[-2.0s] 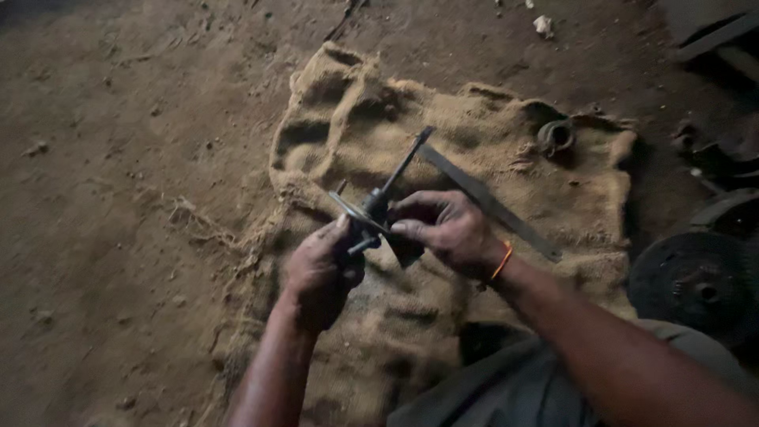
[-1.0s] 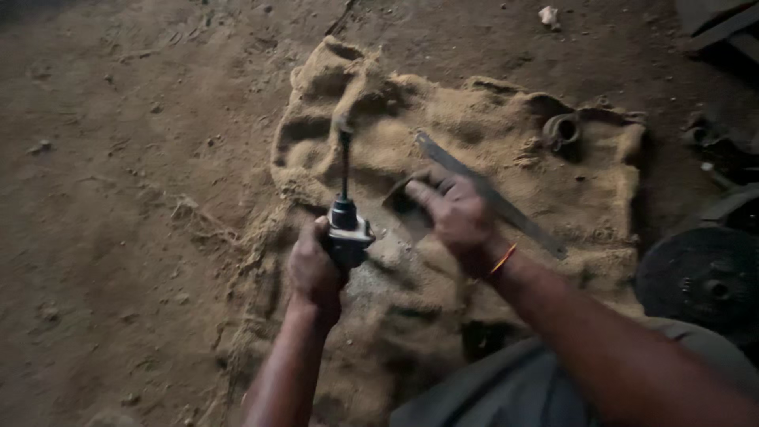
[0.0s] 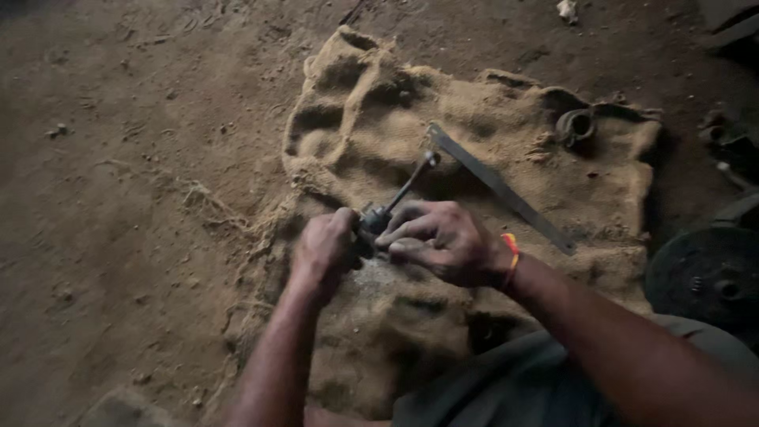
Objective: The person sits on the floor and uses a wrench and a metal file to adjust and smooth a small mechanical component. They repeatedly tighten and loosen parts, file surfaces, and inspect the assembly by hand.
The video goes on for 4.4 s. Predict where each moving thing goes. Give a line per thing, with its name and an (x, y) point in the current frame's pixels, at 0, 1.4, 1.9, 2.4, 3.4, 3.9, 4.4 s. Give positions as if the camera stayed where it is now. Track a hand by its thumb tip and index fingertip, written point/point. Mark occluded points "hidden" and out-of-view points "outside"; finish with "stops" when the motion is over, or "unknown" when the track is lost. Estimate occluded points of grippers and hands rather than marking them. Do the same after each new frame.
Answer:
metal cylinder assembly with flange and eyelet push rod: (371, 225) (384, 232) (394, 231) (393, 226) (412, 237) (366, 234) (370, 258)
folded piece of dark sandpaper: (387, 247) (430, 171) (412, 194) (408, 195) (437, 160) (427, 180) (417, 197)
left hand: (343, 212)/(362, 240) (359, 213)/(383, 240) (365, 217)/(385, 248) (368, 215)/(384, 249) (400, 235)/(401, 243) (346, 220)/(361, 254) (349, 246)/(341, 268)
right hand: (391, 251)/(379, 246) (449, 171)/(447, 160) (419, 189)/(409, 188) (423, 196)/(418, 194) (449, 178)/(444, 169) (426, 186)/(420, 172) (392, 259)/(364, 243)

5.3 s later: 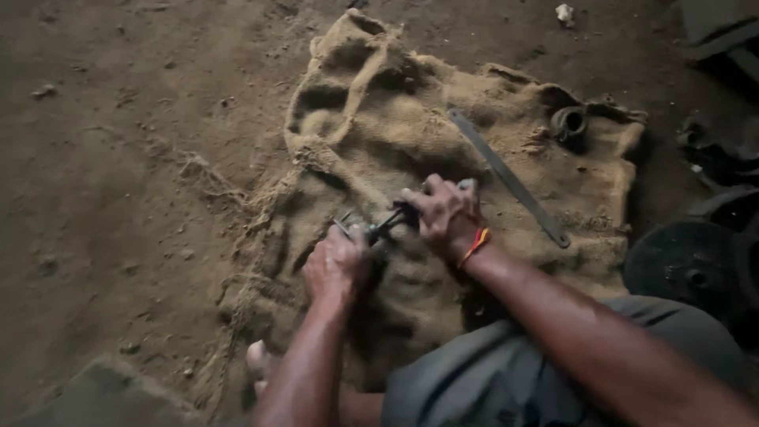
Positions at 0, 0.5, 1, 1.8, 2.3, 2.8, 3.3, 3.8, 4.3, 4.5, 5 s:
folded piece of dark sandpaper: (407, 213) (409, 218) (452, 173) (417, 210) (412, 211) (440, 199) (465, 187) (453, 188) (407, 182) (408, 183) (408, 193)
left hand: (353, 228)/(342, 244) (356, 226)/(348, 244) (356, 228)/(344, 247) (357, 228)/(352, 243) (358, 228)/(350, 243) (358, 228)/(356, 244) (362, 220)/(346, 239) (384, 277)/(366, 232) (383, 263)/(368, 227) (376, 253)/(366, 224) (383, 264)/(364, 226)
right hand: (413, 212)/(406, 198) (424, 213)/(410, 197) (469, 180)/(455, 162) (427, 225)/(417, 196) (422, 232)/(411, 207) (408, 233)/(389, 208) (494, 194)/(493, 186) (472, 176)/(471, 171) (410, 231)/(406, 194) (402, 232)/(405, 187) (412, 229)/(398, 194)

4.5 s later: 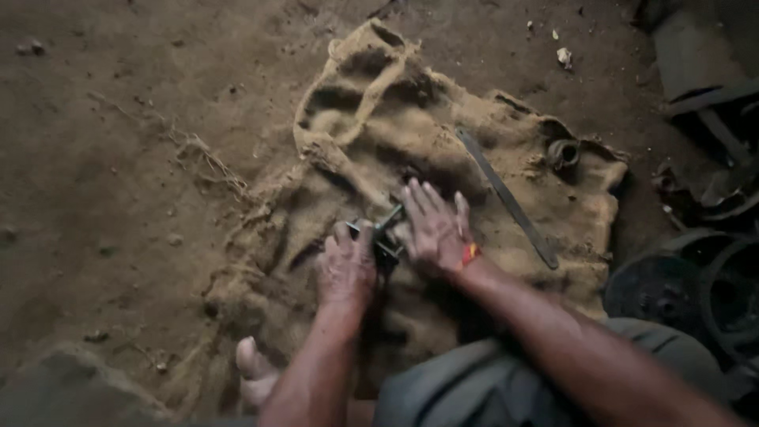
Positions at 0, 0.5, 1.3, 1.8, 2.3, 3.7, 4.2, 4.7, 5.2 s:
folded piece of dark sandpaper: (409, 184) (412, 194) (399, 195) (405, 186) (410, 177) hidden (416, 207) (377, 210) (377, 215)
left hand: (371, 251)/(365, 221) (378, 263)/(362, 223) (376, 253)/(360, 227) (368, 262)/(358, 227) (378, 254)/(361, 229) (369, 242)/(362, 208) (366, 254)/(356, 202) (365, 250)/(340, 218) (356, 248)/(334, 216)
right hand: (399, 232)/(406, 188) (412, 230)/(402, 193) (411, 222)/(411, 190) (403, 239)/(395, 191) (410, 246)/(403, 201) (405, 265)/(381, 218) (422, 223)/(420, 216) (383, 280)/(377, 228) (376, 289)/(375, 232)

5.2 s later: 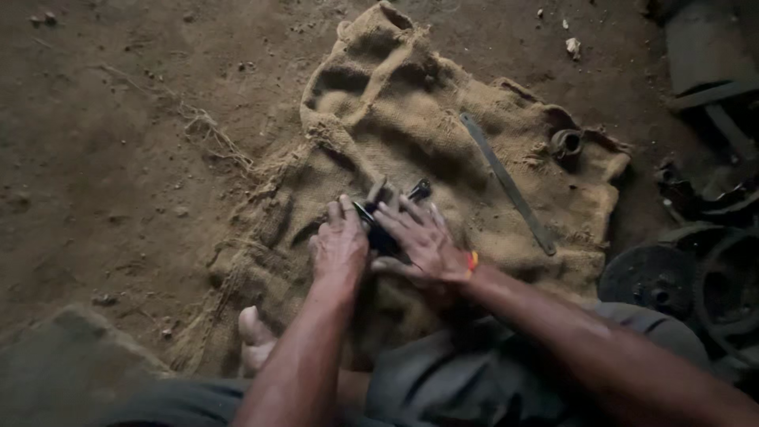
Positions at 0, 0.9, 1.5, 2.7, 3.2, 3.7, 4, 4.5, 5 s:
metal cylinder assembly with flange and eyelet push rod: (377, 225) (376, 218) (372, 218) (382, 220) (379, 219) (383, 215) (382, 214) (376, 220) (317, 213)
folded piece of dark sandpaper: (382, 196) (388, 197) (384, 186) (419, 175) (413, 178) (412, 172) (424, 170) (418, 177) (448, 163)
left hand: (360, 228)/(340, 196) (359, 222)/(344, 189) (356, 221)/(344, 194) (361, 221)/(344, 190) (367, 218)/(344, 191) (379, 232)/(346, 188) (378, 242)/(344, 189) (378, 240)/(342, 186) (314, 203)/(322, 226)
right hand: (378, 266)/(379, 213) (369, 289)/(384, 209) (360, 253)/(383, 187) (401, 225)/(421, 177) (404, 231)/(421, 181) (393, 219)/(410, 172) (418, 218)/(425, 175) (425, 213)/(423, 195) (461, 144)/(456, 140)

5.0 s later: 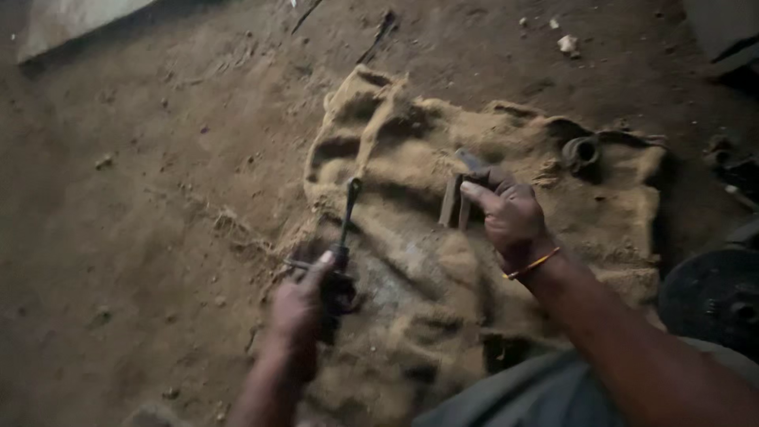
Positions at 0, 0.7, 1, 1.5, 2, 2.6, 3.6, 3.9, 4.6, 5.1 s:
metal cylinder assembly with flange and eyelet push rod: (333, 267) (327, 240) (327, 231) (346, 234) (384, 231) (394, 233) (391, 228) (389, 234) (376, 249) (372, 249)
folded piece of dark sandpaper: (457, 202) (473, 189) (473, 190) (451, 220) (409, 209) hidden (430, 239) (420, 243) (453, 218) (453, 218)
left hand: (328, 258)/(340, 277) (336, 237)/(294, 234) (326, 230)/(333, 227) (302, 212)/(341, 221) (369, 213)/(381, 209) (382, 221)/(381, 214) (340, 237)/(362, 230) (352, 235)/(355, 211) (353, 231)/(351, 229) (352, 233)/(347, 227)
right hand: (467, 181)/(462, 178) (486, 178)/(482, 184) (476, 186)/(470, 182) (443, 214)/(438, 218) (396, 225)/(385, 216) (394, 244)/(382, 217) (413, 228)/(403, 221) (408, 232)/(399, 222) (392, 246)/(385, 234) (414, 242)/(393, 236)

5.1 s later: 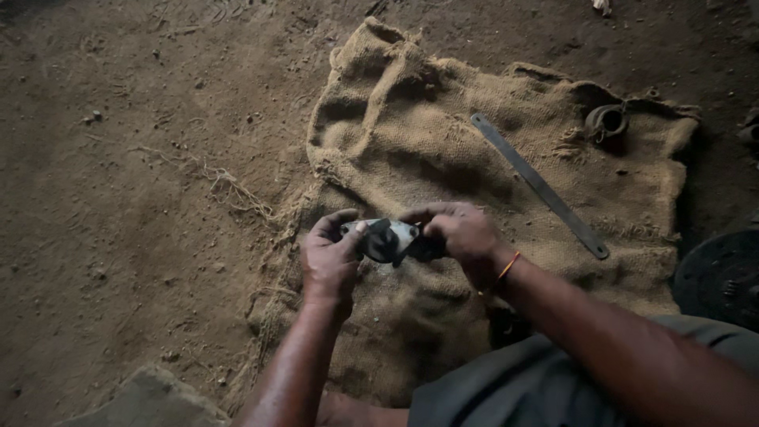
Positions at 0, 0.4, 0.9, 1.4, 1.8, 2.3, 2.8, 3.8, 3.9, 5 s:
metal cylinder assembly with flange and eyelet push rod: (383, 241) (393, 254) (389, 245) (404, 225) (402, 238) (383, 221) (381, 220) (368, 239) (383, 230) (390, 221)
left hand: (360, 226)/(356, 218) (371, 223)/(368, 214) (366, 227)/(363, 210) (384, 228)/(374, 202) (409, 245)/(390, 227) (373, 222)/(377, 211) (365, 215)/(368, 215) (361, 204)/(368, 226) (329, 191)/(362, 221) (368, 214)/(370, 207)
right hand: (428, 232)/(406, 225) (406, 236)/(398, 236) (419, 236)/(407, 237) (423, 218)/(412, 225) (415, 228)/(405, 231) (413, 215)/(404, 237) (404, 230)/(397, 231) (394, 266)/(392, 248) (405, 243)/(406, 242) (417, 247)/(411, 235)

